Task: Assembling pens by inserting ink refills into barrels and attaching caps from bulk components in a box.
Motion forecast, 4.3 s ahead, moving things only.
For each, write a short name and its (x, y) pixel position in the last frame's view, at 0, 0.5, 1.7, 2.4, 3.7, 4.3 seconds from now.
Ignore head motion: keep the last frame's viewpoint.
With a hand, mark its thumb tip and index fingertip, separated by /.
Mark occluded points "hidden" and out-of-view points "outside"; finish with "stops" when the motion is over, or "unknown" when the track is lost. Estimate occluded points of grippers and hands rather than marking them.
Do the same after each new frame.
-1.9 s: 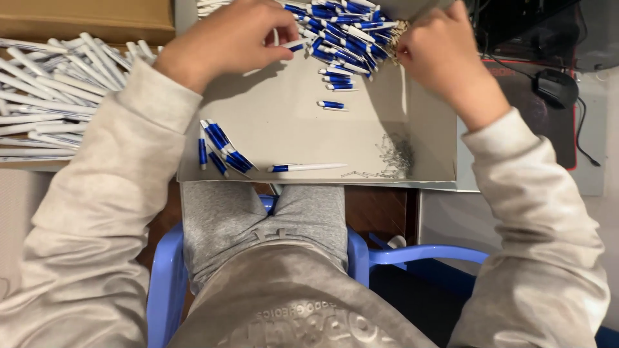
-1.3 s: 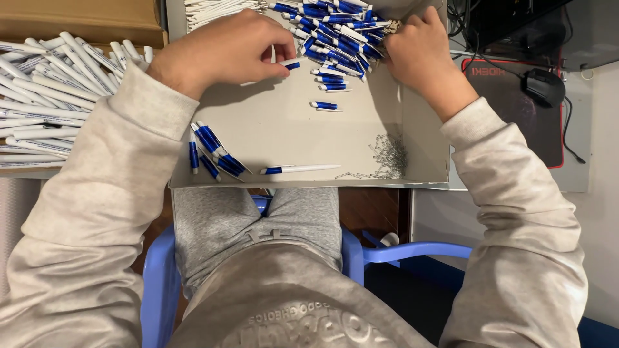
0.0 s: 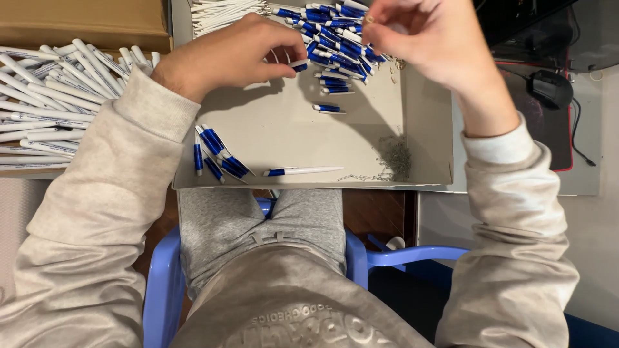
blue pen cap with white clip: (298, 66) (313, 54) (310, 69) (309, 66) (315, 60) (317, 47)
small beige plastic insert: (368, 19) (344, 27) (318, 60) hidden hidden hidden
left hand: (294, 75)/(296, 66) (309, 67)/(310, 57) (310, 90)/(306, 76) (310, 85)/(310, 70) (316, 77)/(314, 72) (319, 59)/(325, 45)
right hand: (363, 32)/(369, 29) (347, 28)/(335, 25) (317, 66)/(322, 65) (318, 67)/(318, 65) (317, 64)/(321, 61) (330, 51)/(329, 41)

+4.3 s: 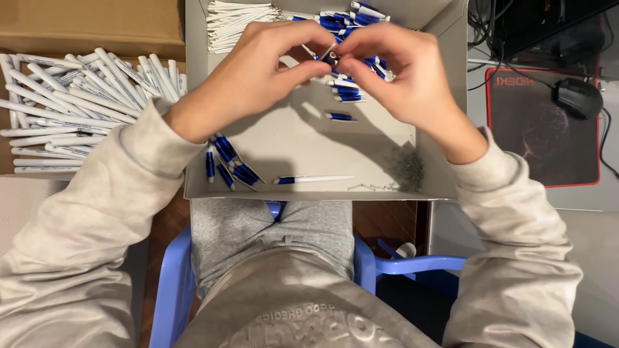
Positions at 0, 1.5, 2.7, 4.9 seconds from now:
blue pen cap with white clip: (329, 56) (328, 79) hidden (277, 133)
left hand: (330, 69)/(337, 54) (333, 94)/(335, 76) (268, 22)/(255, 21) (282, 49)/(292, 37)
right hand: (343, 60)/(341, 50) (365, 91)/(352, 84) (407, 139)/(406, 145) (413, 125)/(418, 132)

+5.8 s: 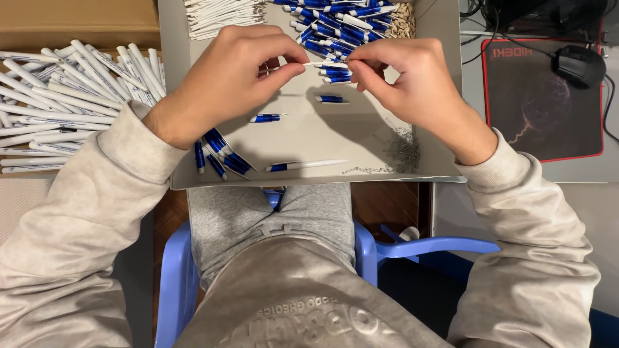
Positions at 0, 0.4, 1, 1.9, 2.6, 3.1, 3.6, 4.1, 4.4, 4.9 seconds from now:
thin white ink refill: (314, 65) (312, 68) (305, 74) (348, 65) (349, 73) (327, 88) (313, 69) (332, 53) (328, 48) (317, 36)
small metal spring: (348, 66) (342, 67) (325, 74) hidden hidden hidden hidden hidden (357, 37) (346, 25)
white pen barrel: hidden hidden hidden hidden (105, 97) (187, 1) (314, 47) (332, 36) (341, 8) (410, 19)
left hand: (304, 66)/(306, 63) (309, 71)/(309, 68) (313, 78)/(315, 64) (89, 71)/(85, 60) (104, 104)/(95, 90) (171, 19)/outside (313, 68)/(329, 40) (323, 59)/(318, 55) (319, 56)/(310, 53) (305, 42)/(298, 43)
right hand: (352, 60)/(350, 71) (347, 67)/(347, 75) (330, 75)/(326, 79) (372, 60)/(368, 64) (371, 69)/(368, 71) (354, 74)/(347, 75) (343, 48)/(340, 52) (351, 46)/(351, 49) (350, 49)/(352, 22) (437, 21)/(419, 14)

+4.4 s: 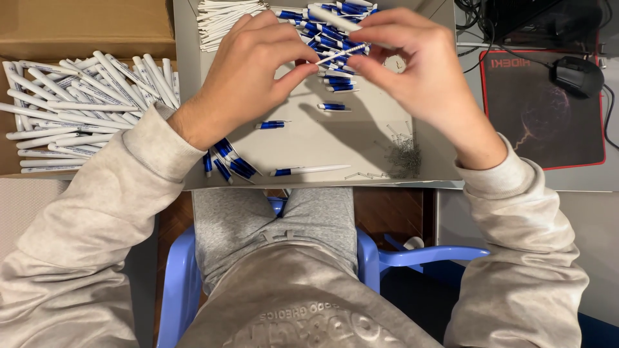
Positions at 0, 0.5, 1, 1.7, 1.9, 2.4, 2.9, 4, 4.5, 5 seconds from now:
blue pen cap with white clip: (272, 125) (272, 125) (272, 125) (272, 125) (272, 125) (275, 127) (283, 48) (291, 58) stops
thin white ink refill: (329, 59) (318, 48) (321, 53) hidden hidden hidden hidden hidden hidden hidden
small metal spring: (356, 48) (346, 37) hidden hidden hidden hidden hidden hidden hidden hidden
white pen barrel: (340, 22) (406, 32) (387, 43) (352, 57) (374, 56) (384, 63) (355, 40) (342, 59) (339, 58) (337, 62)
left hand: (321, 66)/(312, 63) (308, 53)/(301, 54) (312, 56)/(305, 55) (311, 51)/outside (284, 79)/(292, 77) (258, 118)/(265, 125) (280, 59)/(279, 43) (287, 65)/(289, 54) (289, 68)/(293, 55) (289, 68)/(295, 55)
right hand: (350, 59)/(351, 35) (431, 34)/(414, 28) (410, 38)/(394, 36) (360, 73)/(355, 59) (380, 70)/(378, 60) (389, 74)/(385, 64) (360, 46)/(358, 41) (341, 60)/(335, 56) (340, 64)/(341, 58) (342, 58)/(342, 72)

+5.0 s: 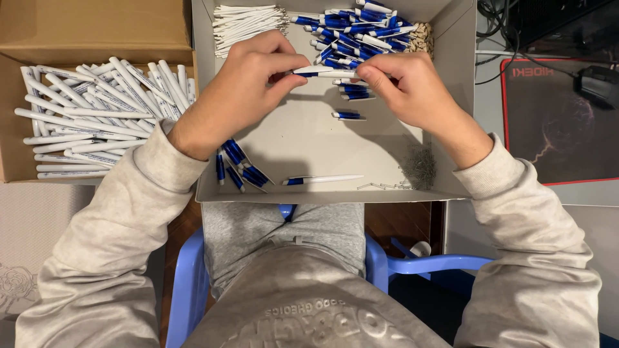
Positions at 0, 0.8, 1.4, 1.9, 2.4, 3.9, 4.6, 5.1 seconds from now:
right hand: (360, 70)/(359, 83) (358, 75)/(359, 73) (360, 70)/(357, 79) (358, 74)/(357, 76) (361, 67)/(359, 79) (358, 77)/(361, 70) (355, 81)/(360, 67) (358, 76)/(361, 73)

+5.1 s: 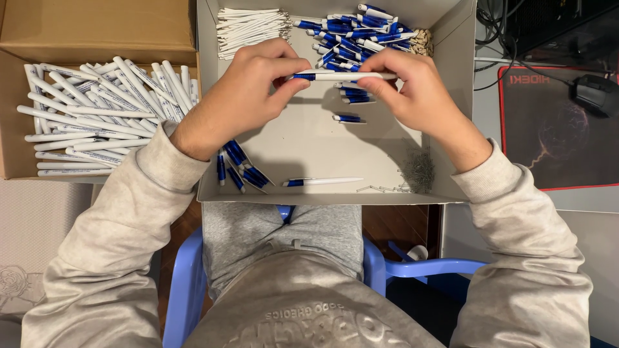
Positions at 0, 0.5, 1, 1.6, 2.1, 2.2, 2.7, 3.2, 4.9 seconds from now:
blue pen cap with white clip: (303, 75) (303, 76) (301, 76) (296, 92) (302, 159) (301, 167) (298, 175) stops
white pen barrel: (356, 76) (355, 78) (354, 76) (341, 98) (334, 157) (335, 164) (337, 176) stops
blue pen cap with white clip: hidden hidden hidden hidden hidden hidden hidden (238, 156) (307, 70)
left hand: (308, 82)/(313, 76) (309, 82)/(312, 77) (307, 81)/(310, 75) (302, 101)/(305, 93) (270, 97)/(268, 91) (235, 73)/(233, 72) (171, 43)/(175, 42) (234, 154)/(243, 145) (307, 81)/(314, 71)
right hand: (360, 80)/(362, 77) (367, 67)/(379, 102) (358, 82)/(361, 75) (352, 100)/(354, 117) (346, 168)/(351, 158) (345, 176)/(353, 163) (370, 112)/(368, 111) (422, 111)/(424, 109) (427, 42)/(425, 39)

